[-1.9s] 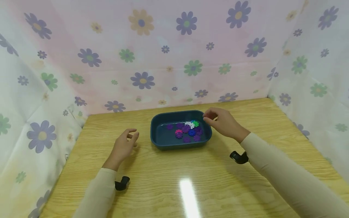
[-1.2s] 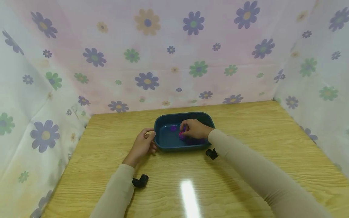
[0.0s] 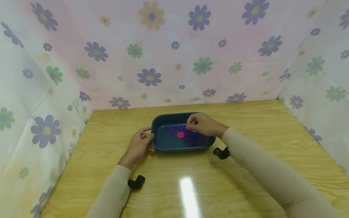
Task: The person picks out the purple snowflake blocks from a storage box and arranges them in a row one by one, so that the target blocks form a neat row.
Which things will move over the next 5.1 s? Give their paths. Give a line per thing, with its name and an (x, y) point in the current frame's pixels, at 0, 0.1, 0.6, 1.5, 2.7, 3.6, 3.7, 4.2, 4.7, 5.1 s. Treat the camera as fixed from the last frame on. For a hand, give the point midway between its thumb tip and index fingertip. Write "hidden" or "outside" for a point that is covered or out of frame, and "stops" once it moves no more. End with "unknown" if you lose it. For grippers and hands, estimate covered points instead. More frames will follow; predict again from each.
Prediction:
dark teal storage box: (183, 132) (180, 131) (170, 132) (169, 132) stops
purple snowflake block: (188, 128) (193, 124) (207, 119) (208, 133) stops
purple snowflake block: (172, 129) (172, 129) (172, 129) (172, 129) (172, 129) (172, 129) (172, 129) (172, 129) (157, 129) (157, 129)
left hand: (157, 132) (154, 131) (143, 132) stops
right hand: (191, 129) (198, 124) (212, 119) (212, 131) (211, 131) (177, 117) (171, 120) (161, 127) (161, 131) (161, 131)

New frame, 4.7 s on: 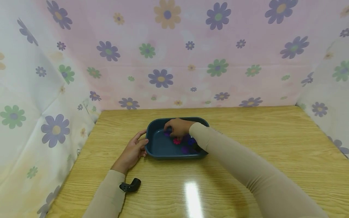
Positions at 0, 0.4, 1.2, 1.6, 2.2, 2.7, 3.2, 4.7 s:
purple snowflake block: (167, 133) (168, 134) (168, 139) (168, 142) (179, 126) (196, 119) (217, 122) (227, 138)
right hand: (170, 134) (170, 135) (171, 139) (172, 142) (182, 126) (201, 120) (222, 122) (233, 137)

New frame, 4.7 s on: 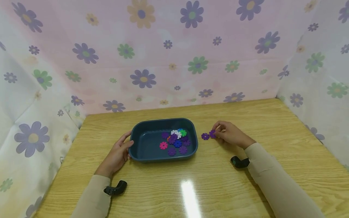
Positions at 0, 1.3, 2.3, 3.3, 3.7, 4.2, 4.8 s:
right hand: (217, 133) (217, 135) (217, 135) (217, 135) (217, 135) (216, 134) (211, 129)

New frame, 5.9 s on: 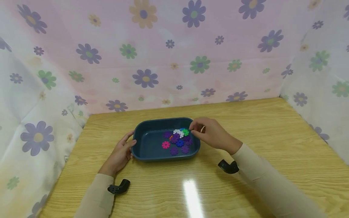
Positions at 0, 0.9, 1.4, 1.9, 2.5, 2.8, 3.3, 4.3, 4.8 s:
purple snowflake block: (167, 134) (167, 134) (167, 134) (167, 134) (167, 134) (167, 135) (165, 140) (165, 140) (166, 127)
right hand: (194, 132) (166, 127) (165, 132) (168, 135) (168, 134) (168, 136) (166, 140) (167, 140) (168, 127)

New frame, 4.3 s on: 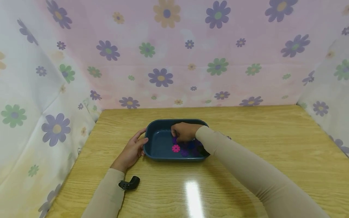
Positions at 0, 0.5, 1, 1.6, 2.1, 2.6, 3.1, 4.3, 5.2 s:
purple snowflake block: (176, 140) (178, 127) (209, 120) (232, 125) (234, 128) (235, 135) (236, 137) stops
right hand: (179, 141) (182, 128) (214, 121) (236, 125) (238, 129) (240, 135) stops

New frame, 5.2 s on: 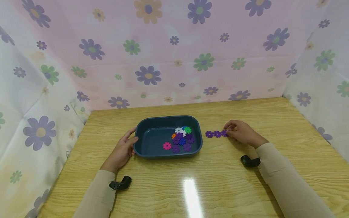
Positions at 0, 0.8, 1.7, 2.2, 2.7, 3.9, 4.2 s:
purple snowflake block: (176, 140) (176, 140) (176, 140) (176, 140) (175, 140) (180, 120) (191, 120)
right hand: (229, 131) (195, 119) (170, 130) (177, 140) (178, 142) (183, 119) (196, 118)

